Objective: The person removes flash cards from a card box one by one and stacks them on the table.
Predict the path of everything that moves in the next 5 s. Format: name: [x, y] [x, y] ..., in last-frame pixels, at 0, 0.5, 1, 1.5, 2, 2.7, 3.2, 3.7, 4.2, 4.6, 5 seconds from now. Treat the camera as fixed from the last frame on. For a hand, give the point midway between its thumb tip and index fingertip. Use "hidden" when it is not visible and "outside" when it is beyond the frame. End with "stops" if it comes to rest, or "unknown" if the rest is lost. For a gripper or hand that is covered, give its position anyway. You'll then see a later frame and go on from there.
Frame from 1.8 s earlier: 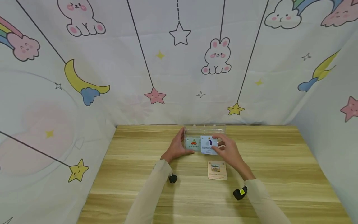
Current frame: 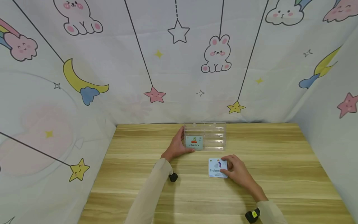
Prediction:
light teal cherry flash card: [194, 142] [194, 142] [194, 142] [194, 142] [194, 142] [194, 142] [193, 143] [193, 143] [195, 141] [201, 140] [206, 143]
right hand: [217, 164] [217, 165] [216, 163] [210, 150] [200, 143] [197, 141] [197, 142] [194, 144] [195, 139] [199, 136] [204, 138]

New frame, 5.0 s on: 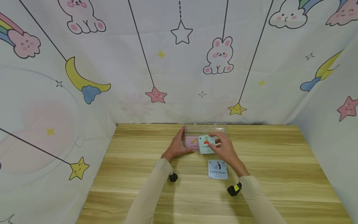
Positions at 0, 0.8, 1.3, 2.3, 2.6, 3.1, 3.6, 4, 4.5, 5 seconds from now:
light teal cherry flash card: [207, 144] [218, 159] [218, 167] stops
right hand: [205, 139] [216, 154] [216, 162] [215, 165] [215, 165] [212, 151] [200, 143] [197, 142] stops

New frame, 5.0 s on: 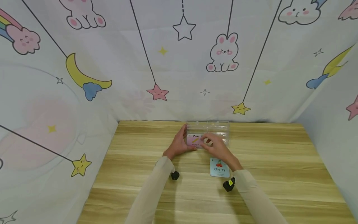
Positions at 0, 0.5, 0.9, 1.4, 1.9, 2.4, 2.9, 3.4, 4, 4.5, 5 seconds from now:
pink ruler flash card: [195, 142] [198, 138] [203, 138] [211, 142] [218, 150] [221, 163] [220, 166] stops
right hand: [197, 142] [199, 137] [202, 135] [209, 138] [217, 146] [220, 158] [219, 162] [219, 163] [218, 164] [218, 159] [208, 147]

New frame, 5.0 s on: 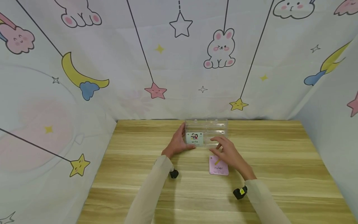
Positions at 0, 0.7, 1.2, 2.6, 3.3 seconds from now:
pale green wife flash card: [195, 139] [194, 139] [196, 138] [214, 140] [220, 157]
right hand: [206, 144] [196, 139] [196, 137] [213, 137] [219, 153]

